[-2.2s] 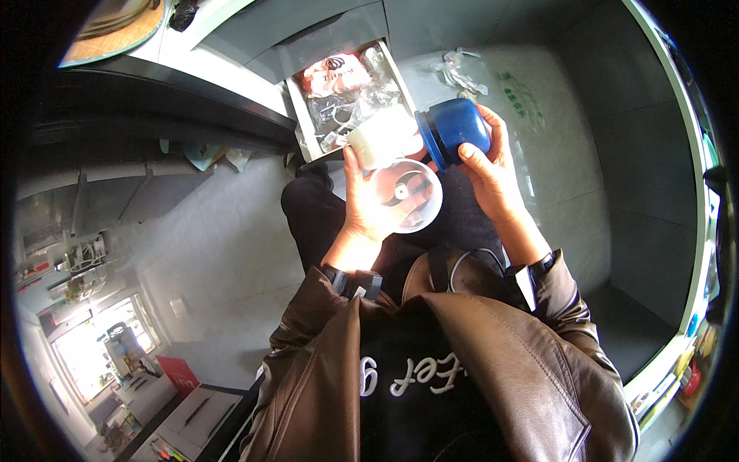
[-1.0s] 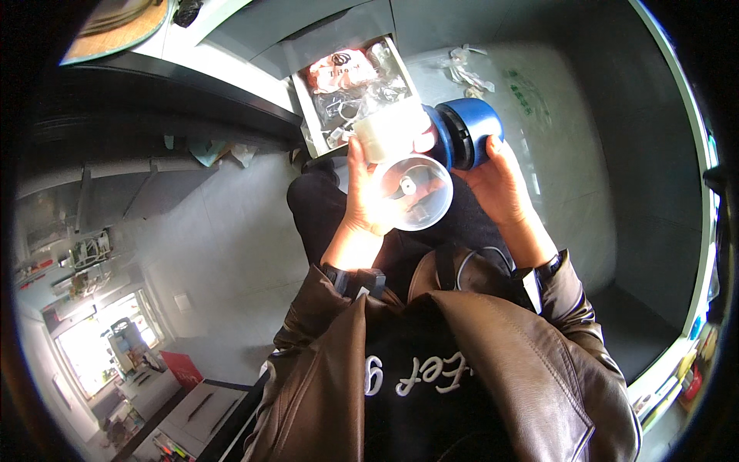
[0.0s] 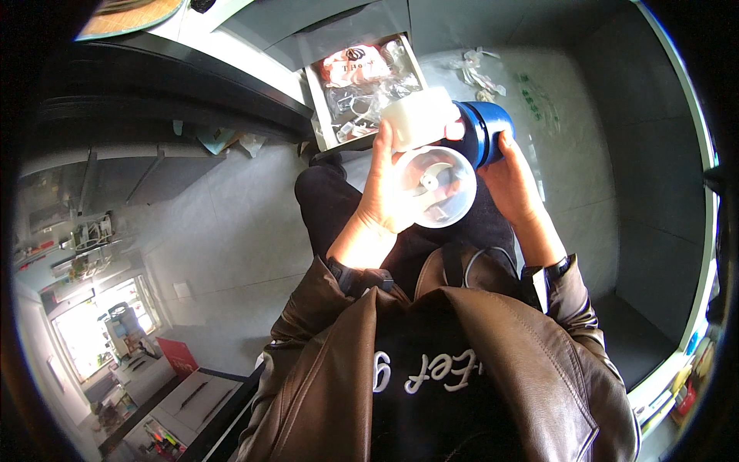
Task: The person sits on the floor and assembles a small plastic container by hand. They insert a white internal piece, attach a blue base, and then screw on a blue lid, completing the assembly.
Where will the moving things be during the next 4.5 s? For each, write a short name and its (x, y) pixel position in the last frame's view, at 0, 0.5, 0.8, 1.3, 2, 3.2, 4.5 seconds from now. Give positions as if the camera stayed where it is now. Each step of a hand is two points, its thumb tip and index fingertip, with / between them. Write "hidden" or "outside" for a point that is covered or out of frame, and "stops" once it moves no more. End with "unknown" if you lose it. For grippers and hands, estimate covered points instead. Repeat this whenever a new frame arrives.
blue domed chopper motor top: (490, 131) (495, 129) (499, 126) (499, 127) (481, 140) (477, 152) (500, 150)
flat blue round lid: (466, 137) (460, 133) (447, 123) (455, 131) (456, 147) (451, 156) (477, 155)
clear plastic chopper bowl with blade: (435, 186) (425, 190) (424, 179) (421, 192) (415, 206) (416, 209) (424, 210)
white round plastic cup: (418, 118) (409, 123) (402, 121) (401, 128) (402, 140) (403, 143) (424, 143)
left hand: (369, 120)/(434, 128) (360, 128)/(418, 124) (364, 127)/(416, 127) (350, 136)/(422, 131) (379, 156)/(424, 133) (340, 146)/(415, 131) (380, 149)/(424, 132)
right hand: (502, 131)/(478, 122) (519, 126)/(483, 114) (537, 130)/(496, 108) (517, 131)/(499, 111) (493, 144)/(475, 124) (459, 185)/(470, 116) (499, 164)/(478, 121)

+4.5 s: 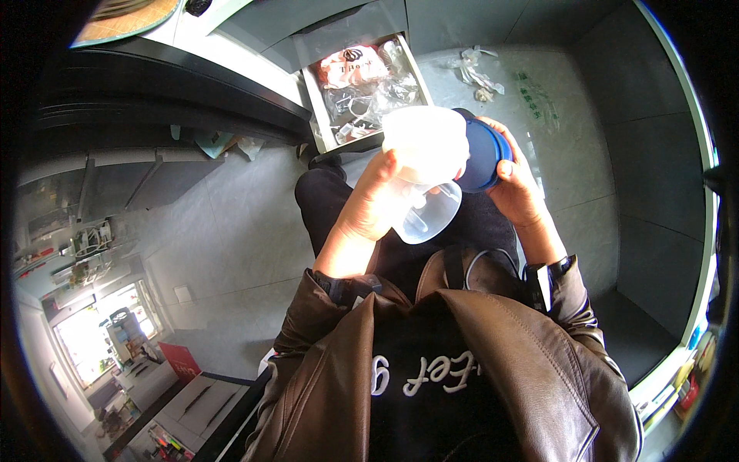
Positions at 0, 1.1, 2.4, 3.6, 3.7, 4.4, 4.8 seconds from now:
blue domed chopper motor top: (501, 150) (517, 162) (502, 140) (471, 163) (472, 163) (472, 153) (471, 165)
flat blue round lid: (478, 156) (495, 185) (462, 147) (439, 167) (440, 164) (440, 159) (437, 172)
clear plastic chopper bowl with blade: (426, 211) (416, 247) (406, 229) (393, 238) (395, 238) (393, 232) (386, 233)
white round plastic cup: (425, 144) (479, 258) (429, 172) (414, 174) (415, 172) (414, 171) (411, 179)
left hand: (382, 152)/(425, 133) (446, 325)/(489, 202) (430, 203)/(415, 144) (436, 216)/(407, 148) (437, 216)/(406, 146) (439, 214)/(401, 139) (428, 213)/(408, 153)
right hand: (500, 164)/(478, 121) (553, 198)/(505, 115) (491, 169)/(493, 100) (452, 207)/(461, 132) (453, 206)/(463, 130) (451, 200)/(460, 121) (459, 217)/(453, 138)

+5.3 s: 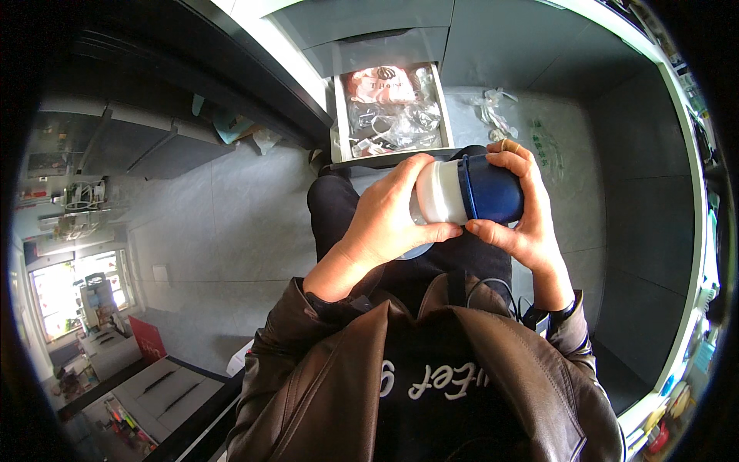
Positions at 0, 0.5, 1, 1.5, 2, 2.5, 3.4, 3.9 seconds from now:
blue domed chopper motor top: (495, 188) (501, 179) (502, 182) (468, 186) (453, 197) (474, 187) (469, 193) (459, 194)
flat blue round lid: (465, 189) (472, 177) (450, 191) (437, 185) (421, 195) (449, 190) (443, 198) (430, 196)
clear plastic chopper bowl with blade: (416, 246) (421, 217) (403, 202) (403, 194) (402, 199) (425, 196) (420, 202) (411, 201)
white round plastic cup: (440, 193) (446, 186) (389, 146) (383, 142) (391, 144) (408, 136) (410, 141) (403, 144)
left hand: (453, 233)/(432, 160) (445, 221)/(434, 151) (355, 145)/(400, 144) (359, 146)/(391, 140) (376, 148)/(393, 141) (410, 142)/(397, 131) (407, 151)/(395, 129) (382, 149)/(406, 141)
right hand: (471, 228)/(491, 158) (473, 205)/(498, 148) (482, 211)/(497, 145) (443, 215)/(471, 157) (424, 236)/(446, 174) (445, 219)/(474, 156) (438, 228)/(469, 163) (434, 232)/(458, 166)

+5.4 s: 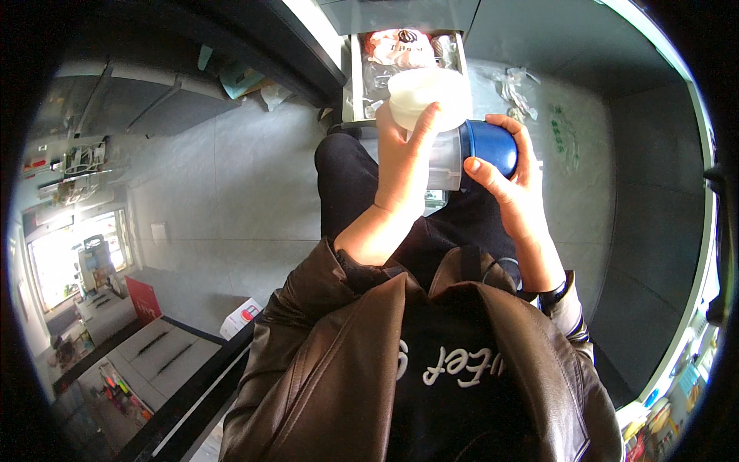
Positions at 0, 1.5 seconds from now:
blue domed chopper motor top: (493, 151) (484, 190)
flat blue round lid: (465, 154) (451, 178)
clear plastic chopper bowl with blade: (443, 161) (425, 179)
white round plastic cup: (428, 98) (456, 119)
left hand: (433, 104)/(414, 96) (426, 101)/(466, 117)
right hand: (466, 165)/(487, 121) (470, 222)/(466, 198)

